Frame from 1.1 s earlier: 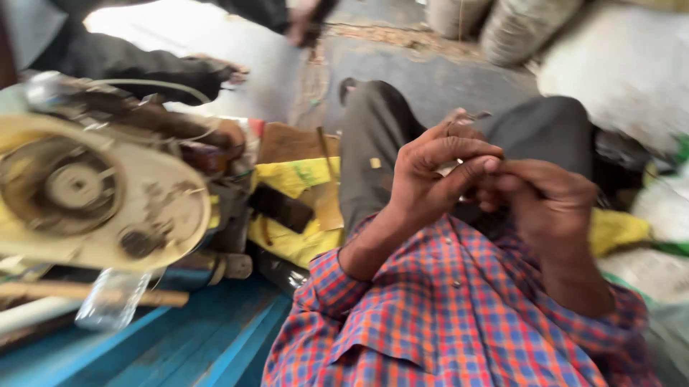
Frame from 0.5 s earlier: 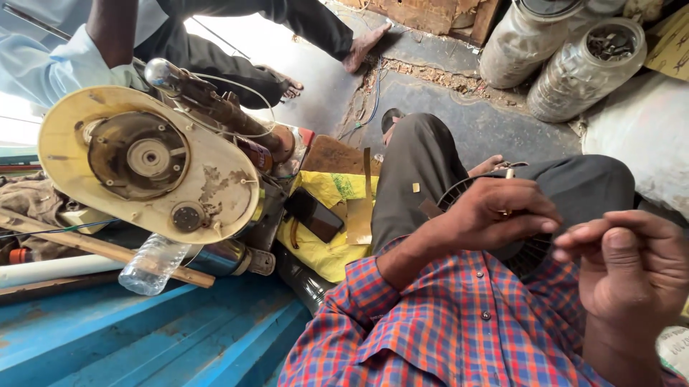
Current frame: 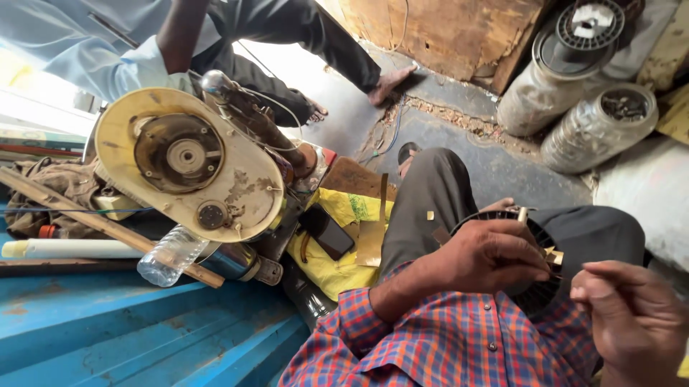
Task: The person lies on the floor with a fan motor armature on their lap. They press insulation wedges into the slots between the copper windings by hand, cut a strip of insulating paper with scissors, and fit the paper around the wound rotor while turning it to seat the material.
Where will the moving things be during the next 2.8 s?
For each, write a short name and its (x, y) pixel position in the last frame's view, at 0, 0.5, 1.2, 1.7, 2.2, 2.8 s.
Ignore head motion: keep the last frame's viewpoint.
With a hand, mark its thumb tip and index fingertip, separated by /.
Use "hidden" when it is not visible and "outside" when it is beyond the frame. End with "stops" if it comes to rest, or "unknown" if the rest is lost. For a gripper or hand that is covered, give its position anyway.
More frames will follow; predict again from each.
copper-wound fan motor armature with metal shaft: (527, 256) (530, 253) (538, 247) (540, 248) (542, 248) (536, 247)
left hand: (541, 281)/(540, 273) (538, 279)/(539, 271) (530, 250)/(533, 238) (529, 255)/(535, 247) (537, 259)/(536, 248) (566, 305)/(563, 268)
right hand: (594, 285)/(592, 274) (557, 279)/(560, 266) (571, 272)/(588, 223) (570, 298)/(593, 244) (571, 279)/(581, 257) (579, 261)/(570, 253)

